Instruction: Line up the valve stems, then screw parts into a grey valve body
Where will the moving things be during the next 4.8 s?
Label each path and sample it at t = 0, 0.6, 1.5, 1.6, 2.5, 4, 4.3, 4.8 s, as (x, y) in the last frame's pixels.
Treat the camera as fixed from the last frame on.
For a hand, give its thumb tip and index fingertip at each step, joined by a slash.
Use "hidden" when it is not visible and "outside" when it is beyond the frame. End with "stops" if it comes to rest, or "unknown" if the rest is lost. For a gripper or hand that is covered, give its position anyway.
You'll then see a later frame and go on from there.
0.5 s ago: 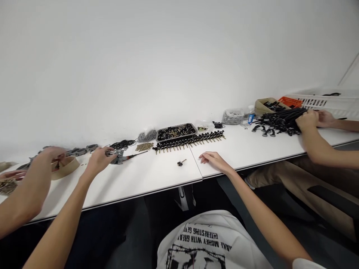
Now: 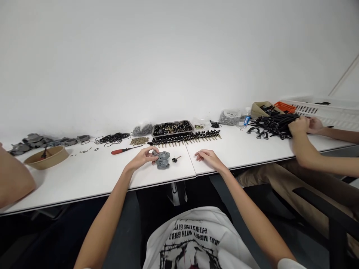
grey metal valve body: (162, 159) (155, 164) (155, 164) (155, 164) (159, 162) stops
black-capped brass valve stem: (176, 159) (176, 159) (133, 169) (138, 166) (153, 167) (156, 162) stops
left hand: (160, 158)/(159, 154) (171, 156)/(175, 155) (127, 168)/(129, 164) (133, 166)/(134, 163) (151, 167)/(150, 165) (154, 163)/(156, 162) (154, 163)/(156, 159) (155, 164)/(156, 158)
right hand: (198, 152)/(196, 156) (198, 152)/(196, 156) (186, 145)/(183, 148) (174, 142)/(171, 146) (159, 144)/(155, 155) (162, 145)/(155, 150) stops

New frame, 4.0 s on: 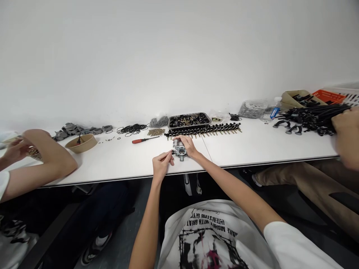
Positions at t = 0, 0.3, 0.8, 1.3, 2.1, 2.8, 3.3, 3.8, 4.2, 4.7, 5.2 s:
red-handled screwdriver: (144, 140) (144, 140) (144, 140) (144, 140) (144, 140) (142, 142) (137, 134) (133, 135) (141, 137) stops
left hand: (172, 153)/(174, 152) (172, 153)/(173, 149) (173, 154)/(174, 149) (174, 155)/(174, 151) (173, 155)/(174, 152) (148, 140)/(144, 139) (139, 133)/(140, 135) (133, 132)/(133, 135) (138, 133)/(136, 135) (136, 132)/(134, 136) (134, 134)/(131, 137)
right hand: (180, 136)/(173, 141) (180, 136)/(173, 141) (181, 136)/(174, 140) (181, 137)/(173, 140) (177, 136)/(174, 145) (176, 137)/(173, 145) (176, 136)/(172, 145) (176, 136)/(172, 145) (176, 136)/(173, 146) (174, 140)/(171, 144) (166, 141)/(166, 140)

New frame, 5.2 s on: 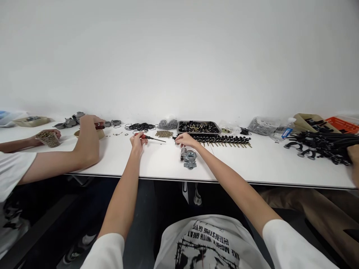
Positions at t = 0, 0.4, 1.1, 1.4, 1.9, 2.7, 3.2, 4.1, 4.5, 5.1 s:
red-handled screwdriver: (148, 137) (145, 139) (147, 138) (152, 137) (156, 138) stops
left hand: (143, 132)/(140, 134) (141, 133)/(137, 135) (142, 133)/(138, 134) (149, 131)/(146, 134) (152, 130)/(150, 134) stops

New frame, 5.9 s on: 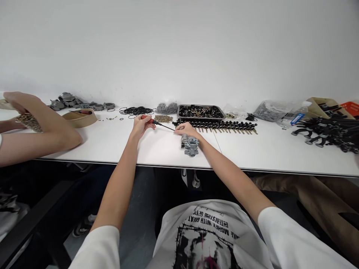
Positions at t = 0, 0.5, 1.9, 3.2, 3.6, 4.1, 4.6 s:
red-handled screwdriver: (156, 123) (156, 122) (164, 110) (186, 115) (197, 117) (211, 119) (213, 120)
left hand: (153, 116)/(150, 119) (155, 116)/(152, 118) (164, 99)/(160, 102) (193, 110)/(185, 109) (207, 117)/(200, 112) (219, 120)/(222, 112) (221, 116)/(225, 107)
right hand: (174, 133)/(175, 132) (174, 135)/(175, 134) (184, 152)/(183, 140) (184, 149)/(187, 135) stops

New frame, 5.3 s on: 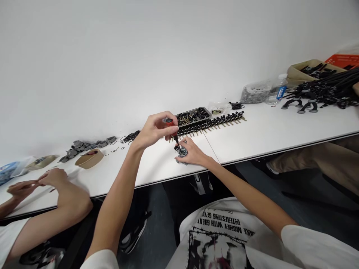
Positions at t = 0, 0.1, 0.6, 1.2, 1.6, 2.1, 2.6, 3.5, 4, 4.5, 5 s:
red-handled screwdriver: (174, 133) (174, 132) (173, 133) (174, 132) (173, 131) (172, 134) (172, 135) (167, 135) (171, 135) (168, 137) (166, 138)
left hand: (178, 128)/(178, 123) (176, 126)/(177, 119) (174, 125)/(177, 124) (177, 125)/(176, 118) (178, 126)/(175, 120) (174, 127)/(175, 121) (173, 129)/(173, 121) (166, 126)/(166, 122) (171, 128)/(169, 123) (162, 115)/(161, 130) (156, 108)/(157, 127)
right hand: (176, 159)/(175, 147) (176, 159)/(175, 147) (176, 159)/(175, 147) (176, 158)/(175, 147) (176, 158)/(175, 147) (176, 158)/(176, 147) (176, 158)/(176, 147) (176, 158)/(176, 147) (176, 157)/(176, 146) (179, 152)/(184, 140) (187, 155)/(190, 143)

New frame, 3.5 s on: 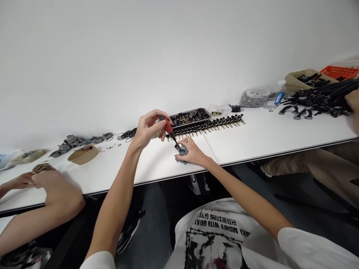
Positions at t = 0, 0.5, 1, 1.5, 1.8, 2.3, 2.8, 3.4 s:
grey metal valve body: (182, 150) (183, 150) (185, 147) (189, 151) (188, 152) (191, 156) stops
red-handled screwdriver: (170, 132) (174, 133) (170, 135) (169, 135) (176, 137) (176, 139) (180, 139) (183, 144)
left hand: (170, 123)/(170, 119) (174, 125)/(172, 120) (167, 111)/(164, 127) (160, 104)/(159, 124) (178, 104)/(172, 121) (190, 126)/(185, 140) (196, 129)/(191, 140) (204, 144)/(184, 148)
right hand: (176, 156)/(176, 145) (176, 156)/(176, 145) (179, 151)/(184, 140) (187, 155)/(190, 142) (185, 153)/(190, 142) (183, 161)/(188, 146) (182, 165)/(185, 147) (182, 165)/(185, 148)

